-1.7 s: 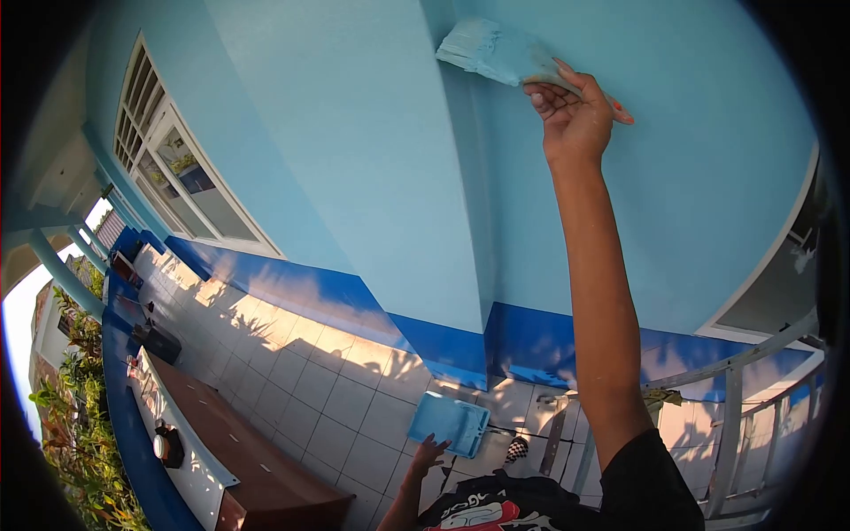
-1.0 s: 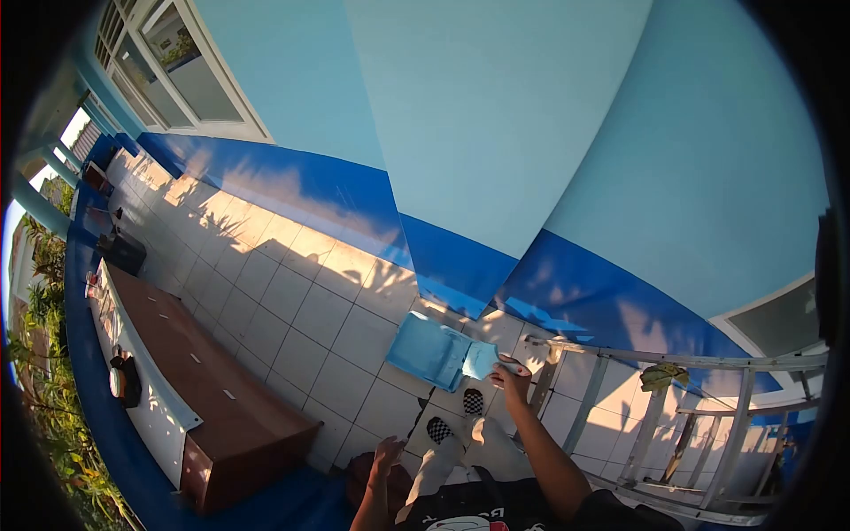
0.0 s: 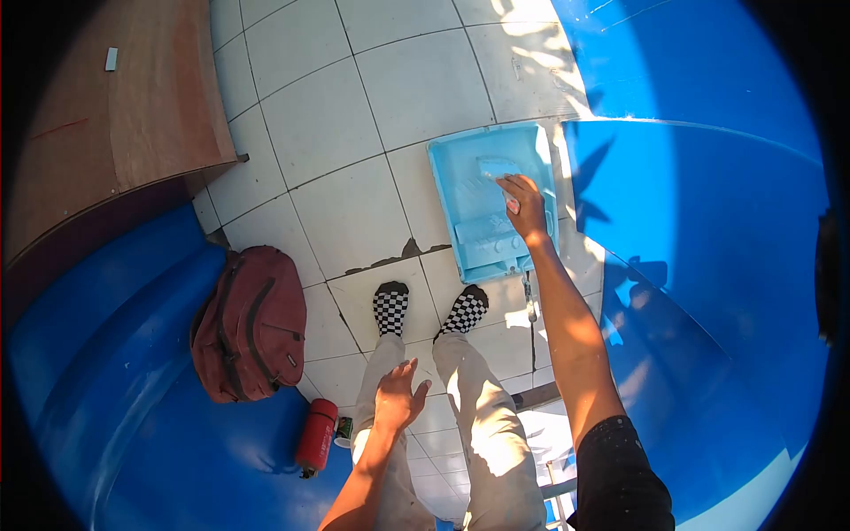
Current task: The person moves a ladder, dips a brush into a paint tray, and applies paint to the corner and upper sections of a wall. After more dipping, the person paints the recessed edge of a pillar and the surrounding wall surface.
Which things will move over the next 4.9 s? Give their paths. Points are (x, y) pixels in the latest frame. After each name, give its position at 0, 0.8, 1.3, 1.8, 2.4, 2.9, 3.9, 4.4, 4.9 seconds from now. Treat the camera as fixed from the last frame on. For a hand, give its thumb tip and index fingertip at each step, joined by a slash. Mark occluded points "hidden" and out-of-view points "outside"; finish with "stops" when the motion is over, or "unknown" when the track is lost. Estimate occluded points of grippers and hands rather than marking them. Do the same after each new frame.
wide paintbrush with paint-covered orange handle: (503, 181) (504, 194) (542, 229) (630, 359) hidden hidden hidden hidden hidden
left hand: (427, 384)/(414, 359) (437, 370)/(425, 346) (445, 384)/(433, 358) (418, 446)/(408, 410) (516, 515)/(525, 475) (618, 486)/(611, 465) (573, 462)/(567, 421) (488, 436)/(486, 388) (502, 433)/(499, 387)
right hand: (510, 201)/(500, 178) (511, 214)/(499, 192) (563, 250)/(561, 239) (637, 408)/(636, 384) unknown

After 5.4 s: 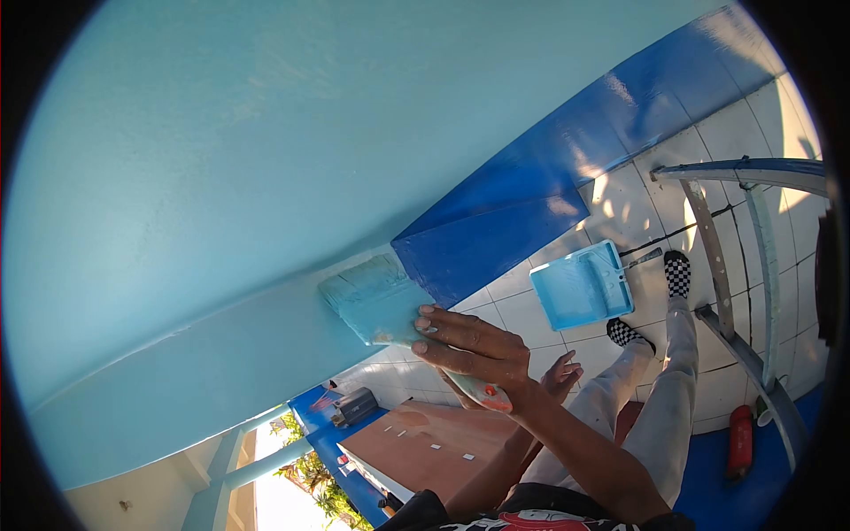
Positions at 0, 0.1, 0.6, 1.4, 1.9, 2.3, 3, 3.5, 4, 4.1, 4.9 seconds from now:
wide paintbrush with paint-covered orange handle: (402, 317) (402, 313) (405, 305) (405, 303) (402, 300) (424, 353) (445, 333) (445, 330) (445, 371) (408, 396) (300, 470)
left hand: (580, 369)/(572, 352) (583, 373)/(576, 355) (542, 310)/(505, 295) (526, 309)/(485, 289) (525, 308)/(487, 289) (533, 300)/(484, 289) (529, 307)/(488, 288) (524, 309)/(487, 290) (543, 348)/(506, 323) (546, 357)/(512, 331) (568, 405)/(551, 381)
right hand: (425, 374)/(416, 349) (423, 367)/(414, 342) (432, 361)/(425, 335) (438, 352)/(430, 328) (432, 353)/(426, 333) (458, 394)/(448, 373) (485, 370)/(480, 348) (477, 368)/(472, 345) (465, 401)/(473, 372) (426, 425)/(429, 396) (316, 491)/(302, 485)

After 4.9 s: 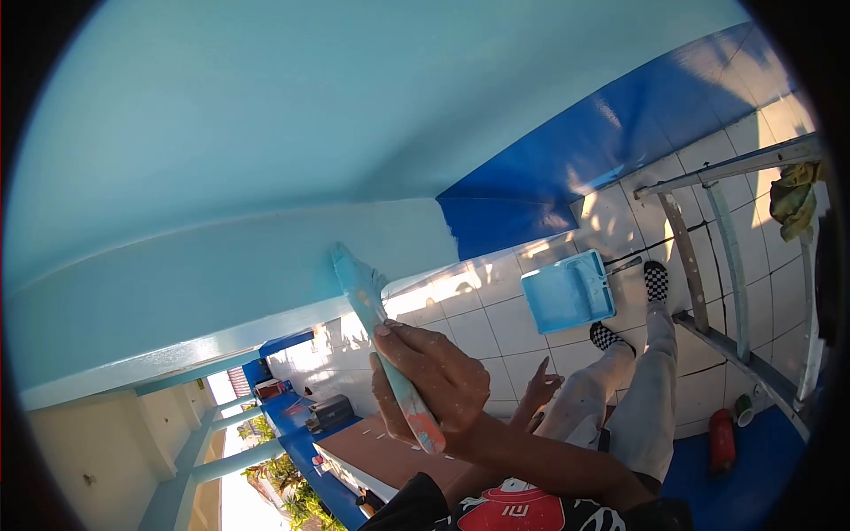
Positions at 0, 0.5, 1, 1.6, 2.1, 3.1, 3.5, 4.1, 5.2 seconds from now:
wide paintbrush with paint-covered orange handle: (376, 324) (393, 308) (466, 217) (475, 229) (484, 250) (479, 268) (459, 222) (43, 305) hidden
left hand: (560, 380)/(543, 362) (569, 384)/(562, 370) (573, 386)/(556, 367) (579, 383)/(563, 364) (578, 384)/(561, 366) (573, 371)/(557, 353) (579, 364)/(560, 345) (557, 367)/(536, 353) (536, 379)/(523, 371)
right hand: (379, 361)/(382, 331) (391, 352)/(390, 322) (486, 241)/(484, 220) (499, 251)/(494, 228) (509, 272)/(508, 249) (504, 287)/(498, 265) (462, 226)/(460, 209) (41, 289)/(41, 304) unknown

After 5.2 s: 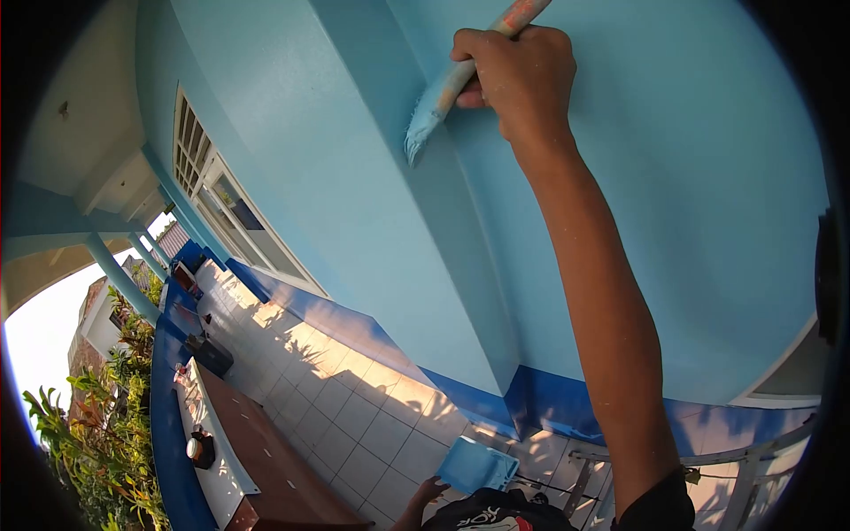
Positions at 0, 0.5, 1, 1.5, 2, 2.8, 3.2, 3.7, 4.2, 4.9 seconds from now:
wide paintbrush with paint-covered orange handle: (454, 84) (487, 215) (423, 34) (517, 319) (491, 247) (499, 352) (481, 455) (482, 479) (469, 461) (469, 453)
left hand: (452, 485)/(440, 477) (441, 492)/(432, 488) (450, 487)/(439, 482) (442, 496)/(435, 492) (451, 481)/(441, 477) (428, 496)/(423, 490) (412, 517)/(409, 519) outside outside (432, 497)/(421, 496)
right hand: (461, 54)/(481, 66) (524, 221)/(527, 229) outside/(469, 5) (551, 320)/(546, 320) (501, 255)/(496, 244) (507, 372)/(498, 363) (485, 463)/(485, 454) (484, 483)/(488, 475) (473, 465)/(471, 459) (470, 454)/(469, 451)

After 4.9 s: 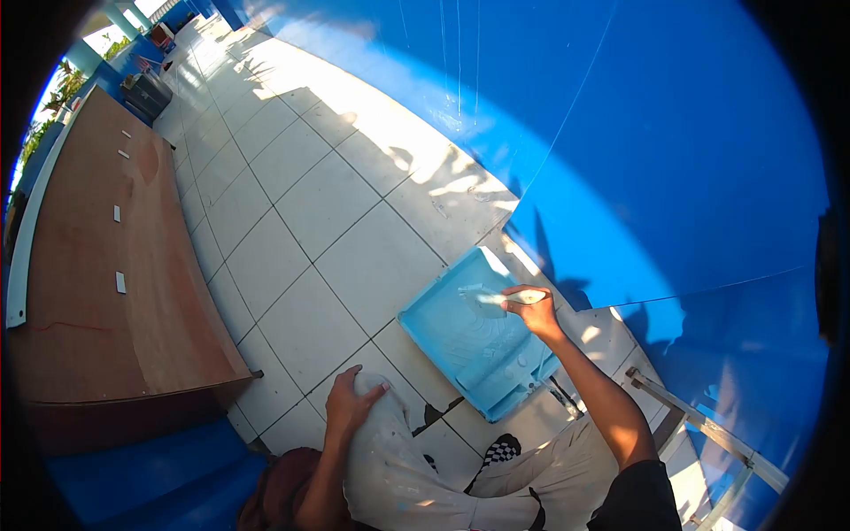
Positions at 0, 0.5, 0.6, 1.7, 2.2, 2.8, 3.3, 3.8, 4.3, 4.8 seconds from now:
wide paintbrush with paint-covered orange handle: (502, 299) (531, 345) (534, 347) hidden hidden hidden hidden hidden hidden hidden
left hand: (384, 387)/(357, 369) (456, 365)/(452, 373) (456, 363)/(456, 372) unknown
right hand: (504, 304)/(504, 295) (544, 348)/(549, 346) (547, 353)/(552, 350) unknown

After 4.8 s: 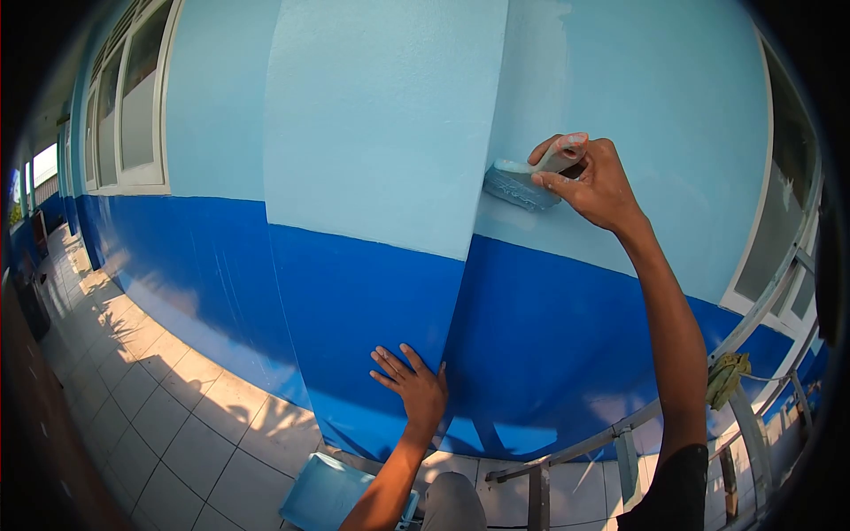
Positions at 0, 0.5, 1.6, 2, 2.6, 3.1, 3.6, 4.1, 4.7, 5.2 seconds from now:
wide paintbrush with paint-covered orange handle: (534, 178) (520, 203) (518, 206) (516, 208) (514, 210) (514, 212) (517, 209) stops
right hand: (538, 186)/(538, 175) (523, 206)/(523, 194) (521, 208)/(522, 199) (519, 211)/(520, 201) (521, 211)/(522, 204) (521, 211)/(522, 204) (524, 211)/(526, 204) (529, 213)/(527, 205) (531, 213)/(530, 203) (523, 213)/(525, 201)

